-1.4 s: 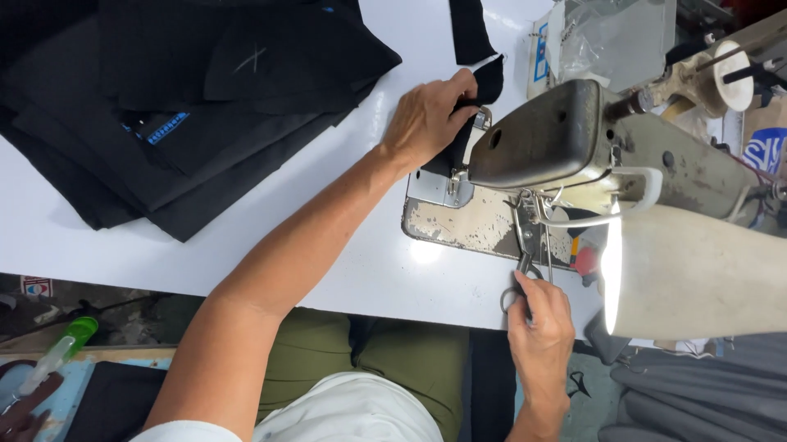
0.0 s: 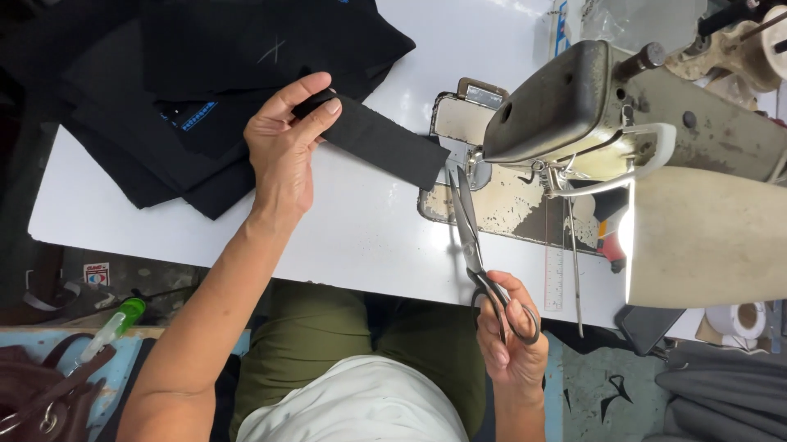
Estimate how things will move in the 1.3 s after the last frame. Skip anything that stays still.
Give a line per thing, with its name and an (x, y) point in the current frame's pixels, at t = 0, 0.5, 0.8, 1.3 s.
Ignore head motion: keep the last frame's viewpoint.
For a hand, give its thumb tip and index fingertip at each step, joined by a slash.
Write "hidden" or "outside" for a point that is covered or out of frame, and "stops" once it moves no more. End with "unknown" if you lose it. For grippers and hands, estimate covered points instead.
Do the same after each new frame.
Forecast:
black fabric strip: (375, 139) (373, 142) (370, 145) (399, 181)
black-handled metal scissors: (475, 260) (465, 250) (485, 280) (530, 244)
left hand: (340, 105)/(325, 78) (339, 109)/(325, 85) (321, 96)/(319, 82) (422, 244)/(439, 234)
right hand: (512, 304)/(491, 276) (490, 288)/(478, 261) (497, 335)/(496, 305) (530, 279)/(537, 249)

